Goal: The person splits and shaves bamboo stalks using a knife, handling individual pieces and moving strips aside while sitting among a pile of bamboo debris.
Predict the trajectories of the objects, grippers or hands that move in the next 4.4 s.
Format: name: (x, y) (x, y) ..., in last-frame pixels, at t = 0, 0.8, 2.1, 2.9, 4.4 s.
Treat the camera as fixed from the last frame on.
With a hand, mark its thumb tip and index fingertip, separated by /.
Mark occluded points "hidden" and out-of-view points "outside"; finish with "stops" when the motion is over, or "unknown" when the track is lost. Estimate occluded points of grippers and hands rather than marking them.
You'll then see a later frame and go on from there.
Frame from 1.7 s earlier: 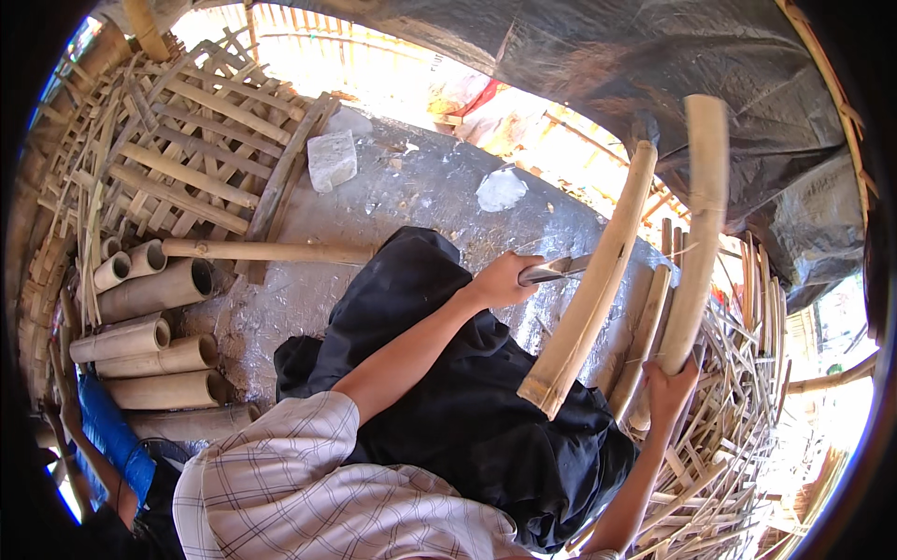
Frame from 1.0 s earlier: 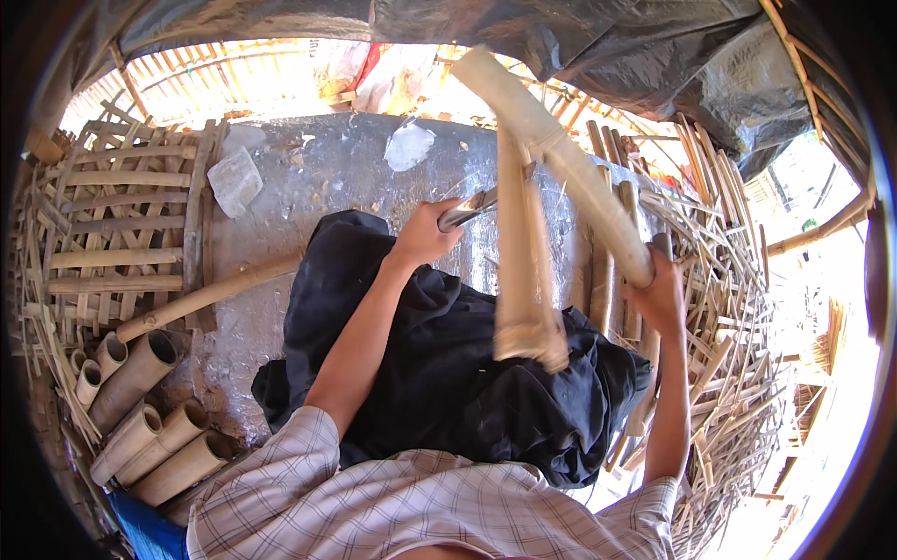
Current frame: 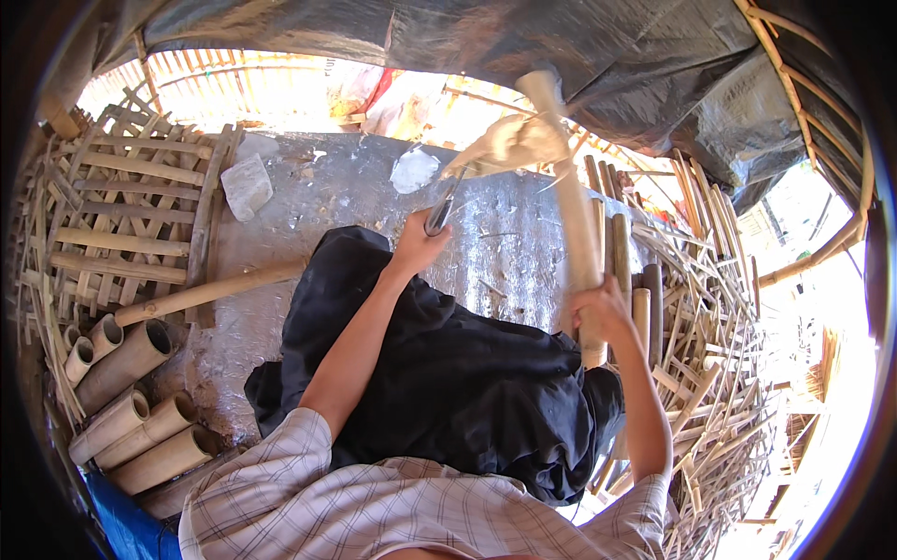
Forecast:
metal-handled knife: (444, 204) (445, 210) (453, 222) (444, 215) (530, 209)
split tan bamboo slat: (502, 148) (486, 190) (507, 206) (487, 201) (570, 180)
cracked greenish bamboo tube: (573, 210) (565, 167) (532, 192) (572, 174) (585, 176)
left hand: (448, 228)/(439, 233) (444, 232)/(442, 231) (451, 241)/(452, 233) (438, 238)/(435, 239) (529, 213)/(526, 219)
right hand: (577, 310)/(578, 298) (586, 273)/(592, 257) (560, 282)/(570, 273) (561, 284)/(564, 272) (591, 309)/(609, 288)

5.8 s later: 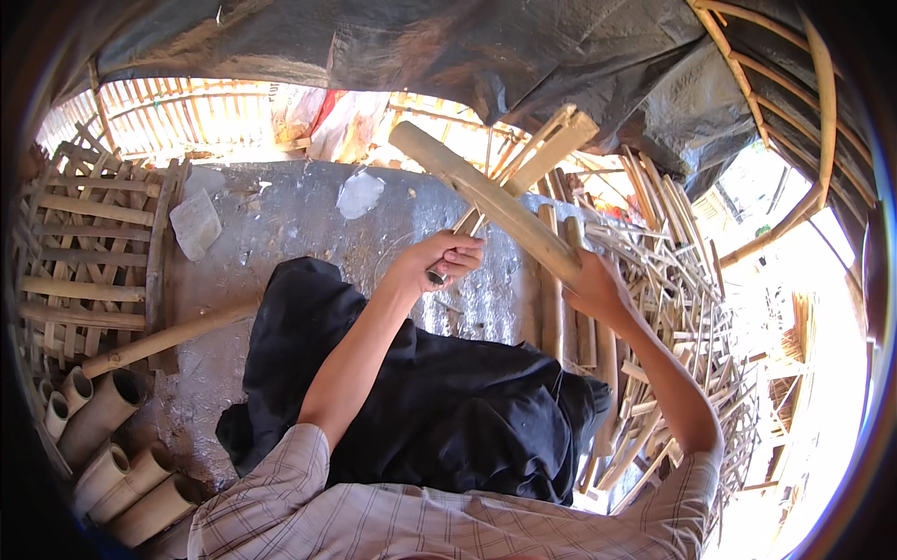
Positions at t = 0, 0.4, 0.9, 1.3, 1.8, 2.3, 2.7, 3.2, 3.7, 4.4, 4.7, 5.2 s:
metal-handled knife: (464, 228) (462, 226) (455, 224) (447, 229) (458, 247) (440, 257) (434, 261) (433, 258) (428, 259) (430, 271) (426, 269) (397, 246)
split tan bamboo slat: (533, 165) (526, 160) (513, 157) (510, 150) (543, 187) (533, 172) (512, 159) (493, 170) (477, 180) (532, 233) stops
thin bamboo strip: (530, 148) (517, 139) (503, 136) (500, 131) (550, 159) (518, 150) (486, 142) (467, 154) (457, 160) (505, 207) stops
cracked greenish bamboo tube: (491, 200) (488, 199) (621, 192) (607, 162) (494, 176) (466, 232) (461, 239) (555, 204) (549, 205) (525, 215) (500, 230) (453, 245)
left hand: (478, 236)/(465, 240) (473, 244)/(449, 247) (461, 244)/(451, 243) (457, 246)/(437, 246) (468, 269)/(448, 268) (449, 272)/(431, 271) (443, 274)/(426, 274) (435, 278)/(417, 278) (430, 285)/(414, 285) (431, 297)/(420, 296) (423, 299)/(413, 297) (394, 274)/(381, 273)
right hand: (572, 281)/(574, 252) (554, 281)/(563, 265) (574, 242)/(585, 233) (587, 222)/(596, 209) (556, 266)/(563, 243) (518, 301)/(519, 282) (503, 306)/(508, 294) (510, 294)/(516, 277) (509, 281)/(519, 261) (515, 282)/(525, 274) (494, 291)/(503, 287) (452, 295)/(456, 281)

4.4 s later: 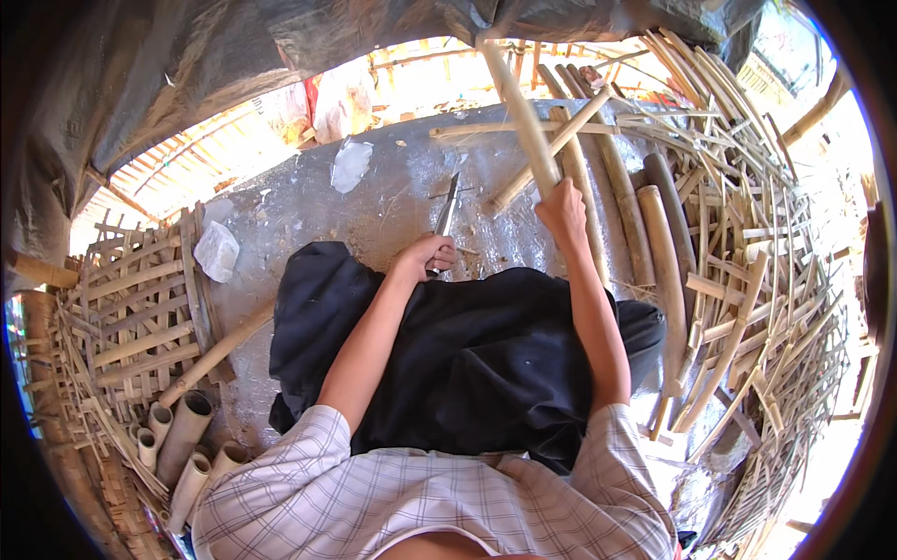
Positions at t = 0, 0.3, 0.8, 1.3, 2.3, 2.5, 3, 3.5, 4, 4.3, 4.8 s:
metal-handled knife: (447, 217) (445, 215) (406, 201) (410, 236) stops
split tan bamboo slat: (555, 146) (555, 146) (555, 146) (548, 144) (547, 108) (529, 97) (433, 195) (540, 168) (817, 297) (753, 303) (753, 303)
thin bamboo strip: (516, 127) (516, 127) (516, 127) (522, 120) (477, 113) (454, 114) (422, 191) (557, 188) (811, 283) hidden hidden
cracked greenish bamboo tube: (527, 129) (513, 153) (460, 182) (433, 201) stops
left hand: (456, 243)/(442, 246) (450, 247)/(437, 248) (412, 229)/(400, 233) (472, 157)/(471, 138) (526, 119)/(518, 109) (498, 120)/(487, 116) (429, 181)/(436, 182) (434, 179)/(438, 189) (432, 210)/(432, 209) (411, 207)/(411, 204) (391, 227)/(391, 221)
right hand: (544, 205)/(556, 193) (529, 220)/(540, 212) (480, 235)/(483, 218) (514, 175)/(535, 168) (522, 128)/(521, 119) (490, 141)/(487, 127) (425, 217)/(426, 211) (520, 191)/(526, 189) (794, 306)/(814, 302) (706, 281)/(718, 269) (564, 206)/(567, 199)

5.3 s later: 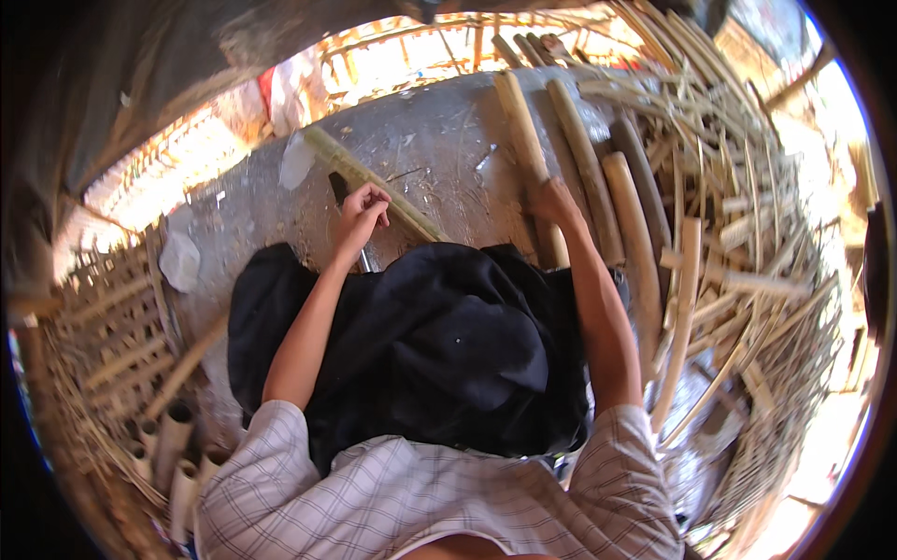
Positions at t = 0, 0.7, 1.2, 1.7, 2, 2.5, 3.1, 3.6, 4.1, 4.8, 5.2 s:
cracked greenish bamboo tube: (376, 186) (376, 186) (376, 186) (378, 185) (376, 190) (380, 184) (484, 82) (469, 130) (475, 134) (475, 120) (479, 113)
thick pale bamboo tube: (531, 165) (527, 144) (353, 234) (247, 214) (249, 193) (244, 194) (245, 185) (357, 106) (418, 119) (310, 163) (298, 172)
left hand: (383, 199)/(385, 201) (360, 168)/(363, 176) (305, 197)/(344, 179) (222, 212)/(239, 192) (270, 193)/(283, 180) (271, 194)/(282, 181) (261, 184)/(272, 163) (402, 136)/(397, 124) (449, 132)/(432, 107) (376, 175)/(365, 164) (359, 175)/(350, 166)
right hand: (521, 213)/(542, 185) (539, 184)/(545, 181) (398, 247)/(399, 241) (432, 237)/(448, 221) (424, 256)/(449, 229) (424, 249)/(444, 228) (449, 150)/(460, 145) (459, 177)/(474, 189) (462, 184)/(473, 189) (485, 142)/(468, 158) (482, 169)/(457, 162)

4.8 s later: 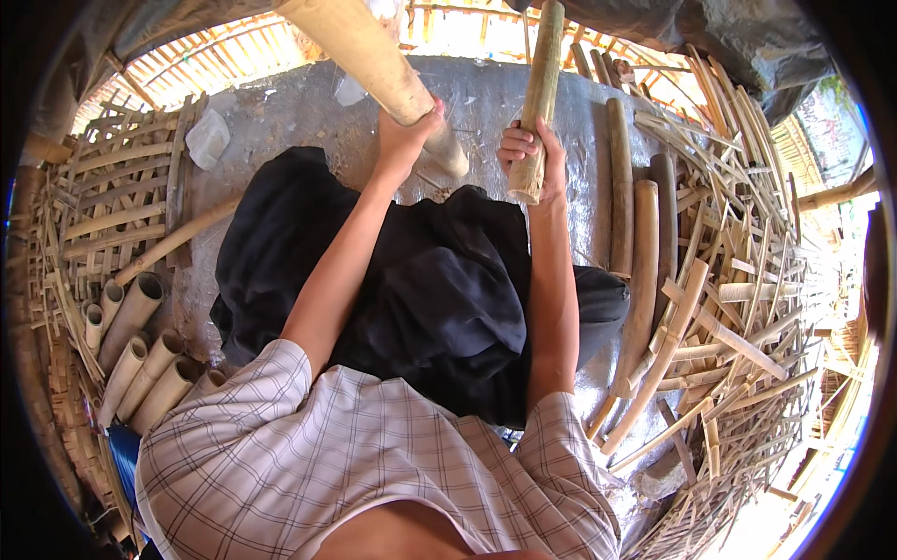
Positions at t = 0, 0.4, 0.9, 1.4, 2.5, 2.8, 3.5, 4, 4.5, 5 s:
cracked greenish bamboo tube: (538, 101) (542, 94) (504, 131) (510, 131) (497, 134) (509, 132) (507, 134) (497, 132) (498, 132) (445, 139)
thick pale bamboo tube: (385, 76) (357, 83) (340, 87) (330, 90) (331, 88) (333, 88) (314, 72) (171, 29) (230, 146) (257, 159)
left hand: (438, 110)/(432, 97) (422, 105)/(416, 95) (416, 104)/(409, 97) (396, 101)/(390, 94) (399, 103)/(392, 95) (400, 100)/(393, 95) (369, 83)/(362, 76) (226, 28)/(210, 25) (237, 157)/(220, 146) (378, 148)/(411, 104)
right hand: (545, 119)/(525, 126) (539, 136)/(516, 124) (509, 135)/(496, 149) (518, 136)/(500, 152) (500, 143)/(490, 147) (518, 140)/(499, 141) (503, 145)/(495, 148) (490, 144)/(481, 148) (492, 150)/(478, 149) (440, 154)/(428, 165)

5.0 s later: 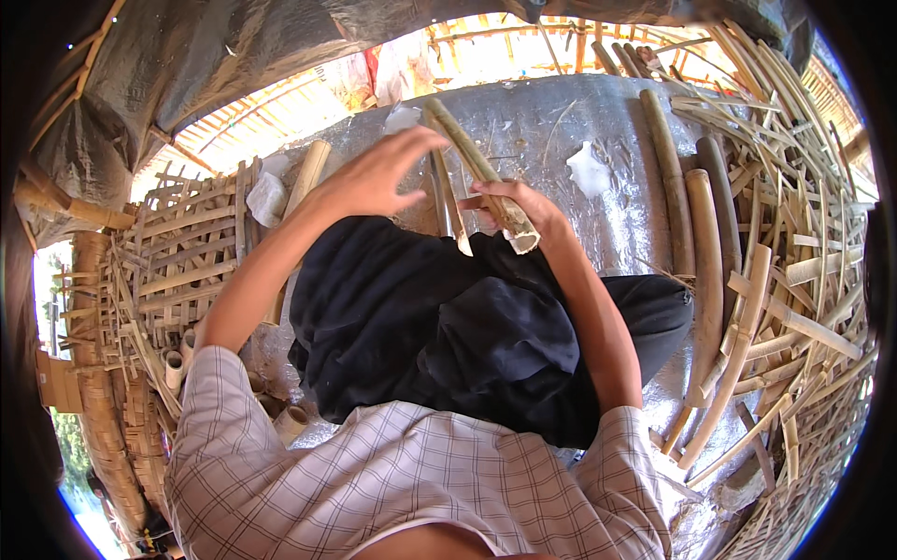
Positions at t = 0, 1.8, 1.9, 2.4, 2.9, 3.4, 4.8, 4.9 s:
metal-handled knife: (437, 196) (550, 147) (551, 139) (508, 89) (513, 83) (467, 89) (450, 171) (447, 172)
cracked greenish bamboo tube: (481, 171) (359, 83) (364, 78) (414, 54) (438, 53) (422, 56) (408, 65) (407, 65)
left hand: (418, 192)/(437, 145) (345, 49)/(336, 31) (347, 50)/(338, 31) (415, 28)/(382, 9) (431, 31)/(405, 5) (412, 31)/(389, 7) (442, 43)/(443, 23) (434, 42)/(435, 28)
right hand: (478, 187)/(471, 199) (550, 165)/(554, 172) (550, 163)/(554, 169) (533, 132)/(519, 147) (543, 117)/(531, 154) (491, 127)/(507, 131) (464, 189)/(470, 175) (454, 192)/(464, 174)

